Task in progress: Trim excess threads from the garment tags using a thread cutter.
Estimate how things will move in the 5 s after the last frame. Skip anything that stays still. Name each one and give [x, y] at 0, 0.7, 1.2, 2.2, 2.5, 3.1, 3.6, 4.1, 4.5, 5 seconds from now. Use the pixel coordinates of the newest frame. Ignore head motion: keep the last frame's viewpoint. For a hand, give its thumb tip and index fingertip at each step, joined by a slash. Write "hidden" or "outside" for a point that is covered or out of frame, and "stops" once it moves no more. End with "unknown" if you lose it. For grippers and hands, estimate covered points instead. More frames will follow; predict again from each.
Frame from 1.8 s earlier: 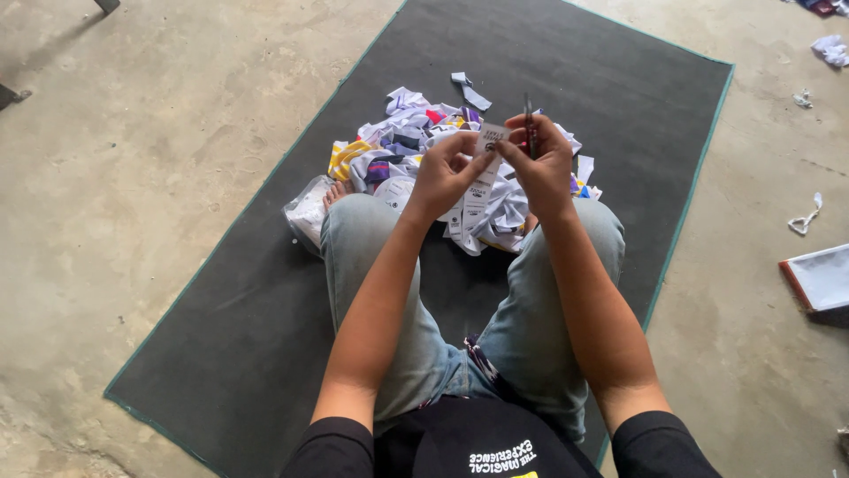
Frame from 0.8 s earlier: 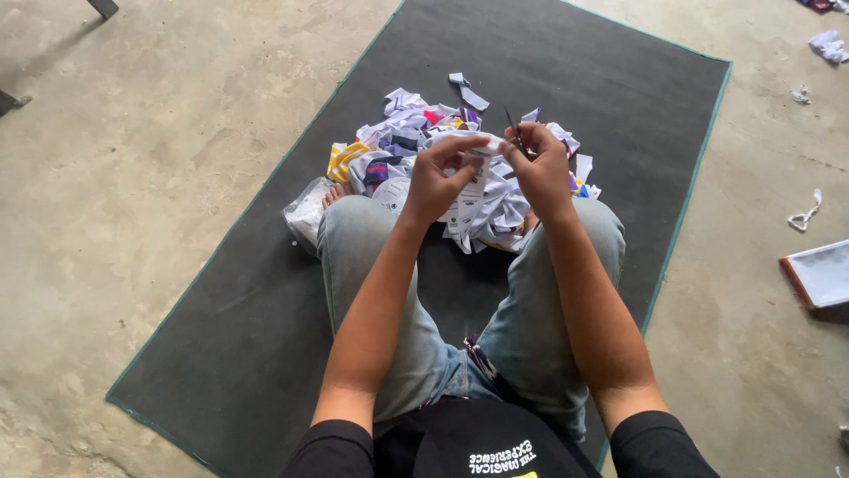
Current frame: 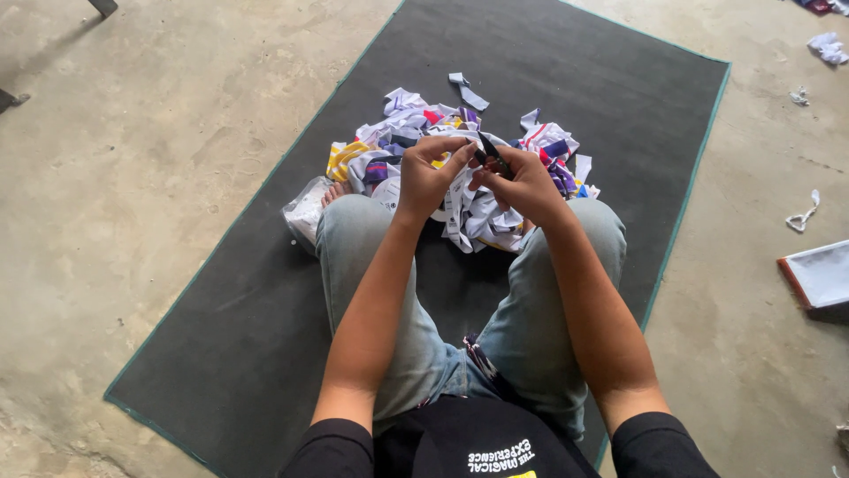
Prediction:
black and red thread cutter: [492, 157] [489, 149] [486, 156] [481, 160] [485, 161] [474, 158] [477, 153] [506, 137] stops
white printed strip of garment tags: [460, 186] [464, 187] [464, 186] [461, 187] [459, 188] [457, 185] [459, 181] [454, 170] stops
left hand: [474, 147]/[471, 135] [477, 143]/[473, 129] [477, 149]/[479, 128] [480, 145]/[477, 133] [478, 145]/[476, 133] [470, 140]/[468, 131] [462, 130]/[470, 127] [454, 129]/[457, 122] stops
right hand: [477, 175]/[474, 171] [470, 167]/[479, 167] [475, 169]/[478, 184] [471, 174]/[477, 176] [474, 170]/[478, 167] [475, 171]/[482, 179] [471, 170]/[483, 181] [489, 148]/[499, 164] [499, 140]/[494, 162] [498, 142]/[493, 166]

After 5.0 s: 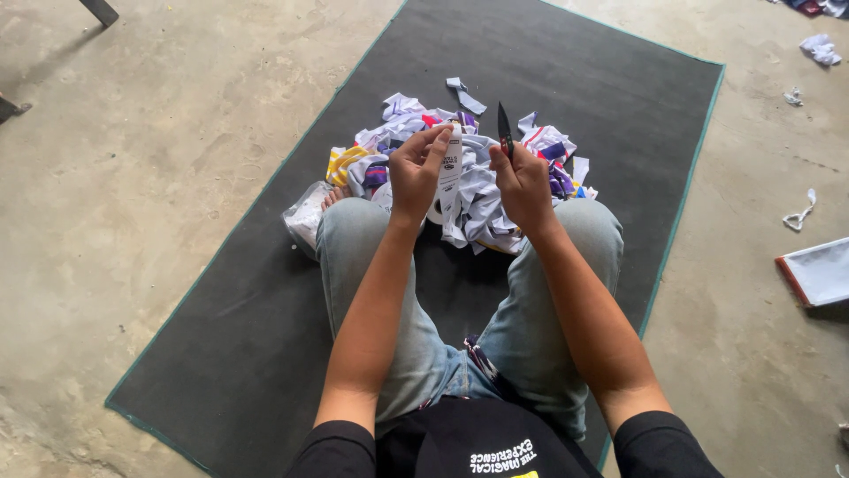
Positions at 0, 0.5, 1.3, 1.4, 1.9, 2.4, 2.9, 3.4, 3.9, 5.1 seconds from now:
black and red thread cutter: [507, 138] [507, 139] [502, 146] [507, 143] [516, 138] [522, 135] [477, 181] [522, 147] [519, 150] [513, 156]
white printed strip of garment tags: [450, 173] [450, 172] [447, 159] [448, 159] [466, 157] [460, 168] [441, 183] [416, 142] [471, 178] [483, 138]
left hand: [448, 133]/[452, 123] [450, 133]/[450, 122] [445, 141]/[437, 109] [446, 143]/[438, 108] [473, 165]/[458, 110] [454, 153]/[433, 106] [419, 132]/[386, 104] [345, 137]/[316, 121] [464, 157]/[470, 147] [461, 137]/[473, 119]
right hand: [494, 145]/[489, 169] [491, 148]/[495, 166] [488, 150]/[498, 168] [495, 146]/[499, 172] [502, 142]/[499, 167] [500, 155]/[488, 154] [465, 204]/[455, 213] [508, 169]/[495, 178] [498, 168]/[481, 163] [497, 160]/[494, 128]

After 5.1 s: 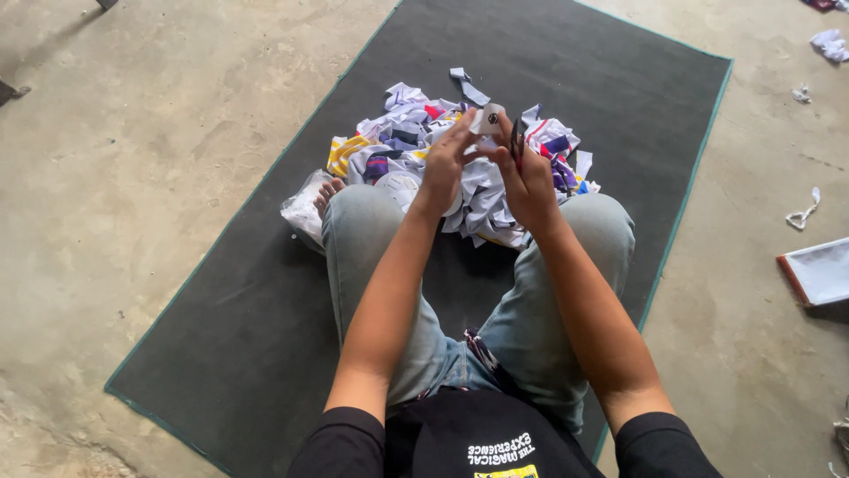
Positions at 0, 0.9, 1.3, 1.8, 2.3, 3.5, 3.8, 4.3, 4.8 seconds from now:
black and red thread cutter: [517, 143] [513, 148] [514, 147] [502, 160] [508, 151] [526, 145] [549, 137] [577, 137] [526, 148]
white printed strip of garment tags: [487, 125] [486, 170] [455, 175] [471, 158] [463, 157] [459, 149] [447, 139] [435, 138] [458, 168]
left hand: [465, 124]/[476, 106] [432, 116]/[447, 113] [430, 119]/[443, 117] [455, 125]/[466, 119] [443, 127]/[451, 120] [426, 133]/[426, 109] [388, 122]/[382, 107] [351, 126]/[342, 115] [466, 149]/[472, 133]
right hand: [501, 147]/[498, 115] [490, 154]/[466, 165] [491, 151]/[470, 154] [475, 166]/[458, 174] [487, 162]/[466, 168] [496, 153]/[487, 170] [516, 140]/[502, 159] [544, 130]/[524, 147] [502, 144]/[478, 159]

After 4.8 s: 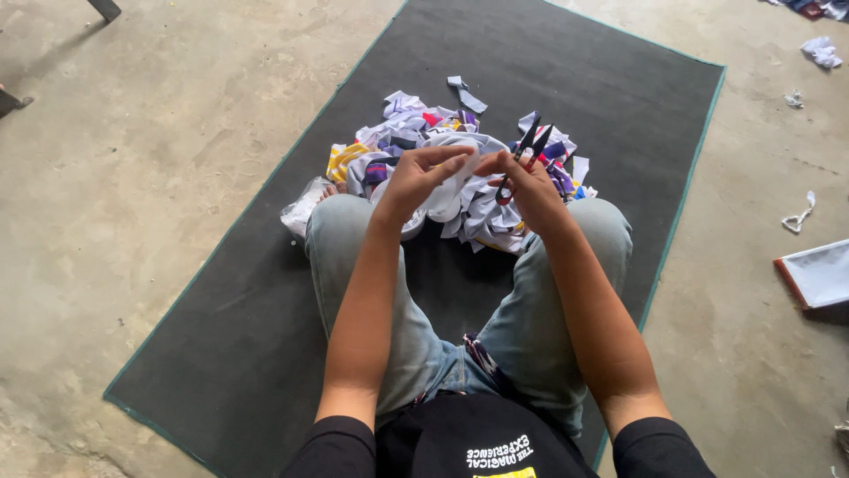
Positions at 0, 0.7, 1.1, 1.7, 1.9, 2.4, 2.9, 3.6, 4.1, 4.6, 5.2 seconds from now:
black and red thread cutter: [524, 157] [506, 177] [537, 155] [588, 141] [619, 156] [559, 149] [510, 166] [491, 182] [501, 174] [505, 166] [524, 153]
white printed strip of garment tags: [458, 177] [455, 194] [475, 171] [510, 166] [529, 172] [481, 155] [470, 187] [471, 178] [474, 192] [479, 199] [492, 188]
left hand: [465, 158]/[471, 142] [432, 144]/[427, 128] [481, 181]/[463, 133] [487, 210]/[485, 139] [473, 224]/[496, 150] [468, 162]/[463, 133] [480, 158]/[482, 140] [454, 149]/[448, 134] [471, 159]/[476, 151] [475, 165]/[464, 145] [490, 184]/[496, 152]
right hand: [500, 153]/[477, 168] [479, 183]/[464, 202] [514, 149]/[491, 148] [572, 123]/[547, 111] [621, 135]/[599, 119] [545, 134]/[518, 131] [487, 166]/[467, 173] [480, 188]/[471, 201] [476, 183]/[470, 201] [483, 175]/[473, 188] [497, 158]/[485, 171]

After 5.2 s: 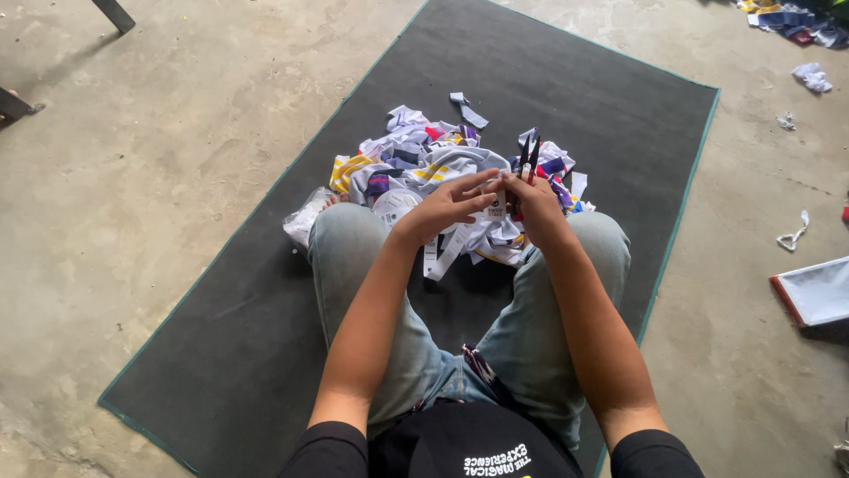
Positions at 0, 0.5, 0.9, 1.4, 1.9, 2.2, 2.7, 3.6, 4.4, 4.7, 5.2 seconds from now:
black and red thread cutter: [527, 169] [496, 215] [505, 196] [527, 169] [504, 189] [503, 191] [499, 190] [486, 188] [482, 182] stops
white printed strip of garment tags: [495, 202] [452, 190] [453, 185] [492, 197] [477, 205] [475, 202] [465, 204] [459, 215] [459, 207] stops
left hand: [493, 197]/[499, 167] [414, 139]/[416, 120] [423, 145]/[413, 130] [480, 177]/[488, 171] [476, 182]/[476, 155] [475, 184]/[474, 154] [473, 175]/[472, 160] [488, 176]/[489, 166] [478, 166]/[478, 153] stops
right hand: [500, 173]/[488, 185] [484, 217]/[490, 240] [492, 205]/[486, 229] [503, 174]/[485, 186] [483, 193]/[470, 205] [480, 197]/[467, 206] [483, 198]/[477, 208] [481, 202]/[476, 199] [486, 200]/[479, 192] stops

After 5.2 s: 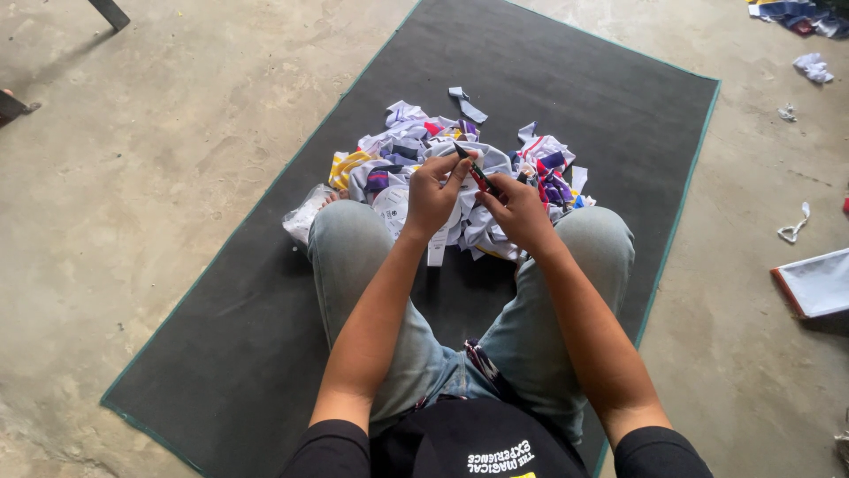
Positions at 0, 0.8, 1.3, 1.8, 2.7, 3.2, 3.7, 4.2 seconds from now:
black and red thread cutter: [478, 174] [478, 173] [479, 170] [478, 165] [469, 176] [476, 171] [502, 158] [493, 173]
left hand: [470, 159]/[474, 148] [471, 159]/[473, 156] [471, 157]/[471, 155] [468, 153]/[472, 150] [467, 156]/[468, 156] [472, 156]/[471, 159] [468, 167]/[467, 140] [485, 175]/[481, 164]
right hand: [480, 195]/[477, 187] [479, 199]/[477, 195] [480, 198]/[481, 192] [482, 192]/[475, 183] [473, 204]/[467, 202] [480, 199]/[483, 193] [495, 182]/[500, 173] [488, 186]/[493, 173]

